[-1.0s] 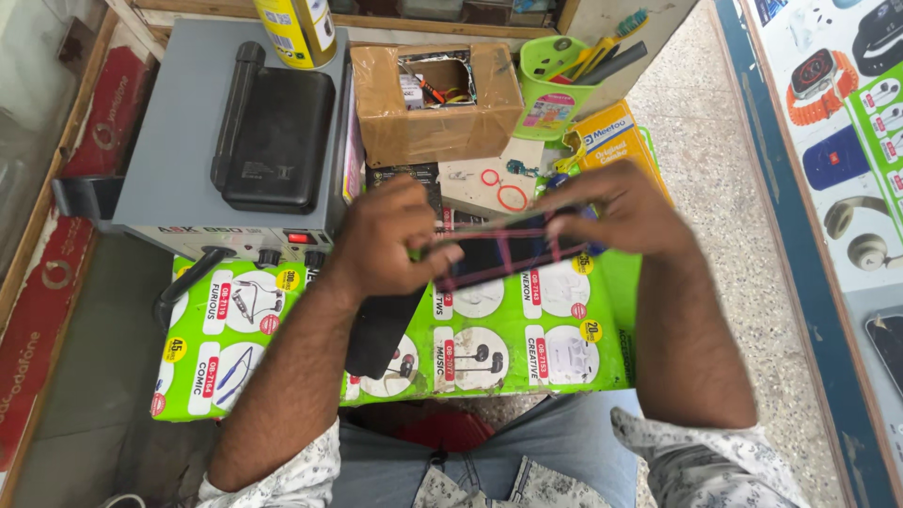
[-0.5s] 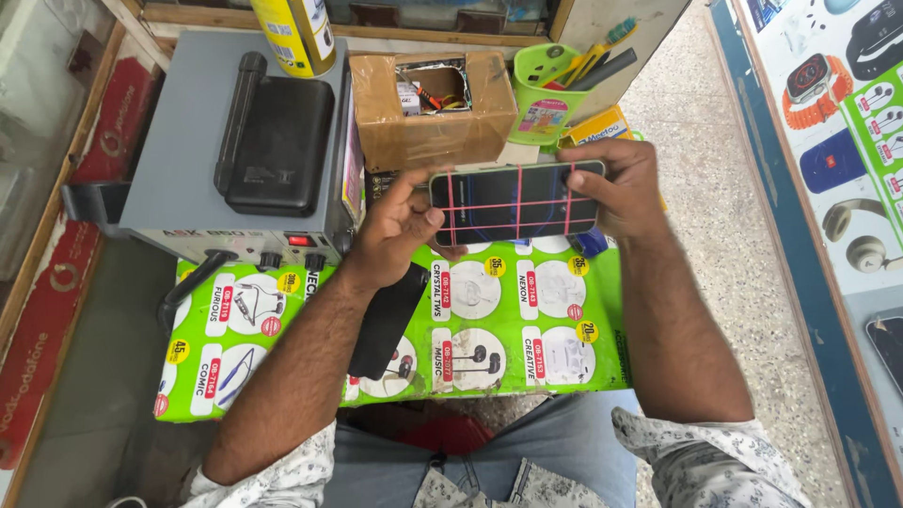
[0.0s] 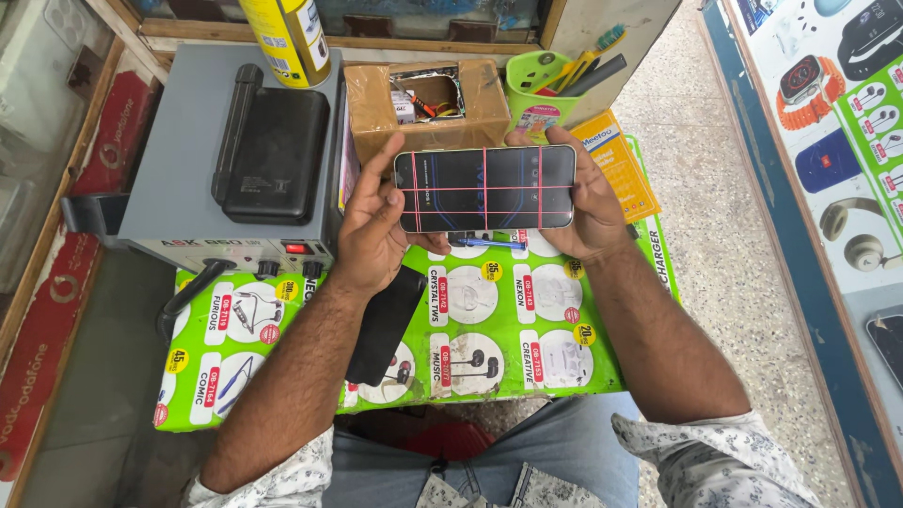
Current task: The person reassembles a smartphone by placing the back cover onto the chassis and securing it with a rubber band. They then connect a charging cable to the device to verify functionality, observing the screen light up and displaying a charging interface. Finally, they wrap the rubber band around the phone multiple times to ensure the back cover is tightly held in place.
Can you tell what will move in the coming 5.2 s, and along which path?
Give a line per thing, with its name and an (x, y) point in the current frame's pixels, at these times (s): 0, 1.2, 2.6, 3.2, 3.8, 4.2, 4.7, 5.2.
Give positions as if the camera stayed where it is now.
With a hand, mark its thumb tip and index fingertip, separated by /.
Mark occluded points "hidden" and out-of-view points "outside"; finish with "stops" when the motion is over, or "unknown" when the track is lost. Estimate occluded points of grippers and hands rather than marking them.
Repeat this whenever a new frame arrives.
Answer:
smartphone wrapped in pink rubber bands: (484, 188) (473, 208) (463, 213) (466, 214) (464, 213) (466, 217) (467, 213) (471, 221)
left hand: (395, 193)/(408, 144) (372, 188)/(414, 173) (376, 179)/(397, 168) (381, 188)/(400, 177) (376, 206)/(401, 172) (375, 206)/(402, 174) (379, 208)/(406, 168) (387, 213)/(407, 178)
right hand: (578, 190)/(549, 128) (561, 161)/(540, 151) (544, 215)/(522, 179) (557, 189)/(530, 178) (558, 185)/(559, 186) (562, 188)/(557, 196) (575, 185)/(543, 166) (568, 201)/(531, 186)

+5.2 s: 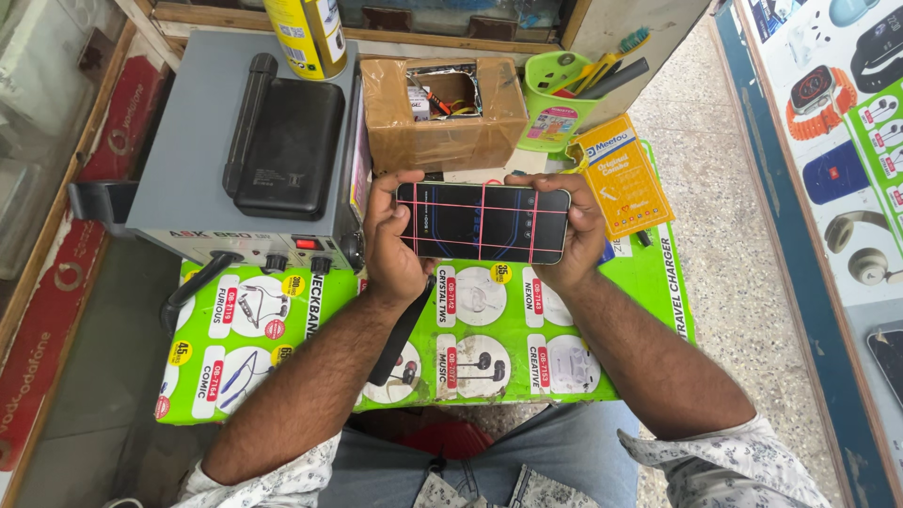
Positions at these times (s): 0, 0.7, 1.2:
smartphone wrapped in pink rubber bands: (483, 222) (478, 253) (478, 251)
left hand: (400, 210)/(420, 176) (418, 226)/(442, 197) (388, 218)/(411, 170)
right hand: (581, 204)/(544, 188) (531, 212)/(484, 235) (515, 217)/(451, 236)

